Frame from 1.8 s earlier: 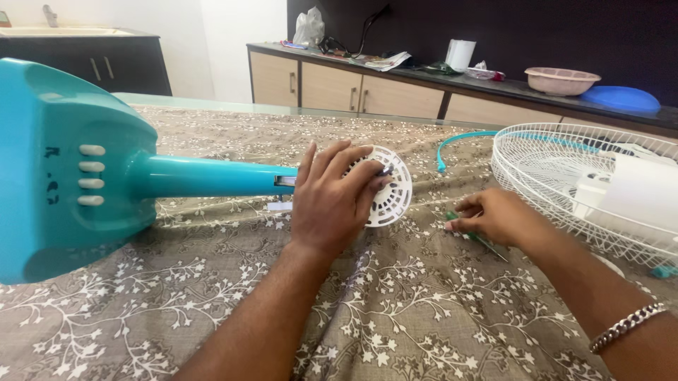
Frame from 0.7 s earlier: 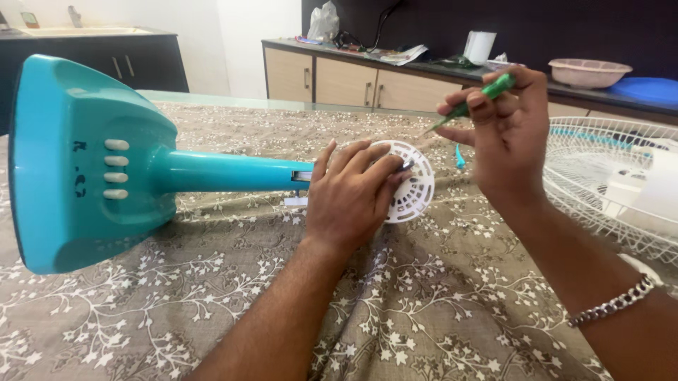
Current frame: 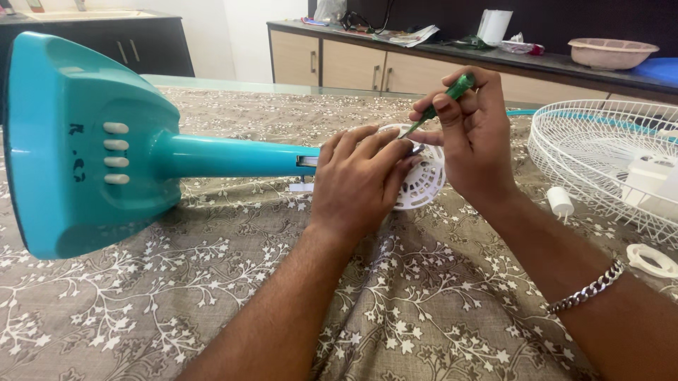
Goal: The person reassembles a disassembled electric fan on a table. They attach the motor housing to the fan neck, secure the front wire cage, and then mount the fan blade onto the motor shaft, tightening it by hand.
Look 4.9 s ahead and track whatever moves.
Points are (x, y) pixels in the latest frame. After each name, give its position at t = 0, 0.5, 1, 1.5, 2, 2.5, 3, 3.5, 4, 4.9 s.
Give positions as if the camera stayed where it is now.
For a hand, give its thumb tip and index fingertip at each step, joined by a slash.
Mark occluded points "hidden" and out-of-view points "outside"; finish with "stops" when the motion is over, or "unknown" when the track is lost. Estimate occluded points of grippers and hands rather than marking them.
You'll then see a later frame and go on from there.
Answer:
green screwdriver: (435, 107) (425, 107) (421, 109) (419, 113) (445, 88) (464, 167) (462, 165) (463, 164) (464, 178) (467, 179)
right hand: (443, 98)/(448, 83) (433, 104)/(433, 60) (430, 105)/(426, 70) (424, 109)/(421, 82) (453, 71)/(456, 53) (431, 165)/(449, 165) (430, 162)/(444, 160) (442, 151)/(441, 164) (425, 178)/(440, 173) (431, 170)/(438, 173)

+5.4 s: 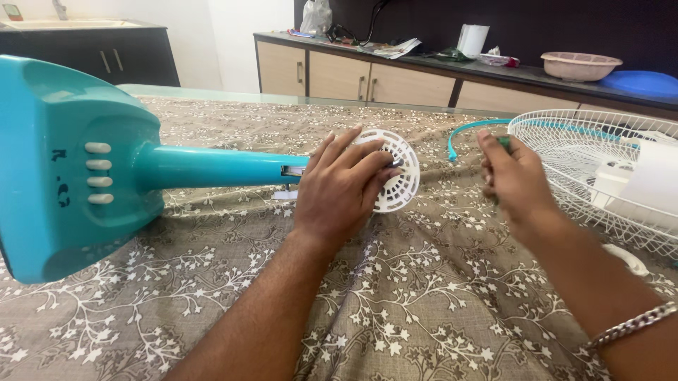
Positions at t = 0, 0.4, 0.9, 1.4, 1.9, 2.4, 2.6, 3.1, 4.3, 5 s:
green screwdriver: (503, 146) (495, 194) (480, 205) (479, 168) (439, 165) (437, 164) (437, 166) (428, 169) (428, 182) (429, 184)
right hand: (483, 138)/(483, 159) (470, 214)/(466, 210) (457, 222)/(455, 220) (451, 177)/(445, 180) (408, 174)/(403, 175) (408, 173)/(405, 171) (408, 174)/(407, 173) (406, 173)/(405, 162) (402, 180)/(413, 174) (400, 183)/(412, 168)

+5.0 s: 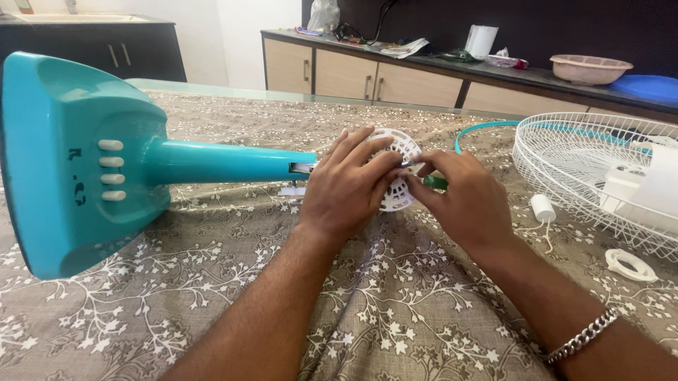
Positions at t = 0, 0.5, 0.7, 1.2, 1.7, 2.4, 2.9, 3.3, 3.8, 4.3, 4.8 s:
green screwdriver: (435, 183) (436, 184) (437, 181) (439, 185) (463, 174) (460, 154) (451, 158) (441, 160) (444, 152) (443, 156) (440, 155)
right hand: (406, 182)/(418, 167) (411, 181)/(414, 167) (409, 180)/(417, 170) (411, 180)/(418, 167) (477, 135)/(464, 148) (456, 157)/(461, 146) (442, 164)/(453, 153) (434, 168)/(457, 134) (440, 158)/(451, 119) (439, 164)/(448, 138) (452, 155)/(459, 110)

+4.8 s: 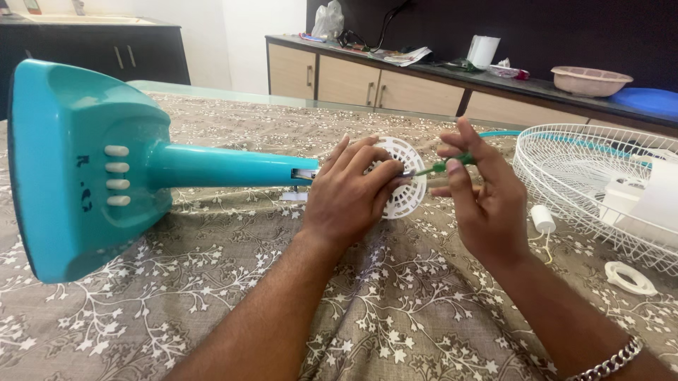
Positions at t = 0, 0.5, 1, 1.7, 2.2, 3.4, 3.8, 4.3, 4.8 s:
green screwdriver: (440, 166) (436, 168) (443, 169) (437, 167) (439, 169) (434, 169) (438, 168) (447, 158) (429, 135)
right hand: (452, 166)/(459, 123) (440, 175)/(445, 140) (436, 175)/(442, 138) (445, 172)/(450, 133) (443, 169)/(446, 134) (436, 182)/(440, 147) (435, 175)/(446, 159) (447, 160)/(460, 138) (426, 139)/(430, 126)

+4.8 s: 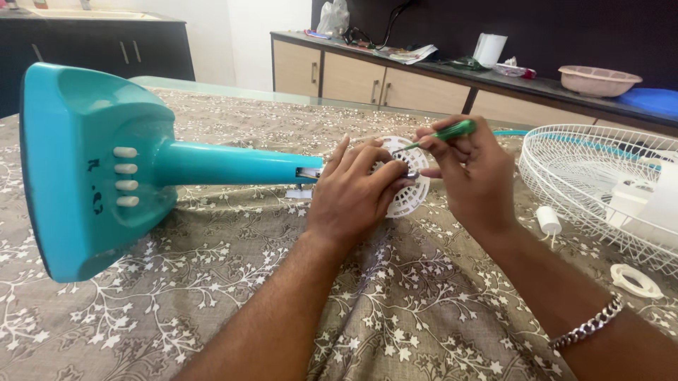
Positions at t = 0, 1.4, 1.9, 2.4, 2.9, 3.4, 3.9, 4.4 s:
green screwdriver: (434, 137) (434, 142) (424, 133) (417, 130) (420, 130) (415, 130) (424, 136) (414, 131)
right hand: (431, 140)/(435, 128) (422, 144)/(444, 121) (421, 141)/(421, 103) (415, 140)/(408, 115) (411, 139)/(411, 110) (404, 141)/(407, 118) (432, 147)/(430, 111) (409, 141)/(407, 120)

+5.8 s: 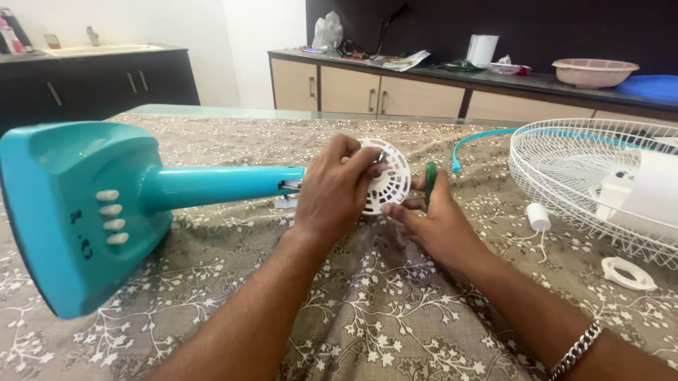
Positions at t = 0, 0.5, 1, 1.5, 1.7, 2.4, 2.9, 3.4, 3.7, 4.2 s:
green screwdriver: (430, 185) (514, 186) (465, 219) (471, 194) (448, 188) (400, 181) (399, 182) (400, 182) (401, 181) (403, 190)
right hand: (390, 204)/(413, 183) (484, 195)/(490, 195) (448, 228)/(452, 222) (452, 202)/(451, 202) (421, 199)/(421, 196) (381, 194)/(376, 193) (377, 192)/(372, 192) (378, 189)/(372, 193) (373, 189)/(380, 199) (379, 201)/(381, 185)

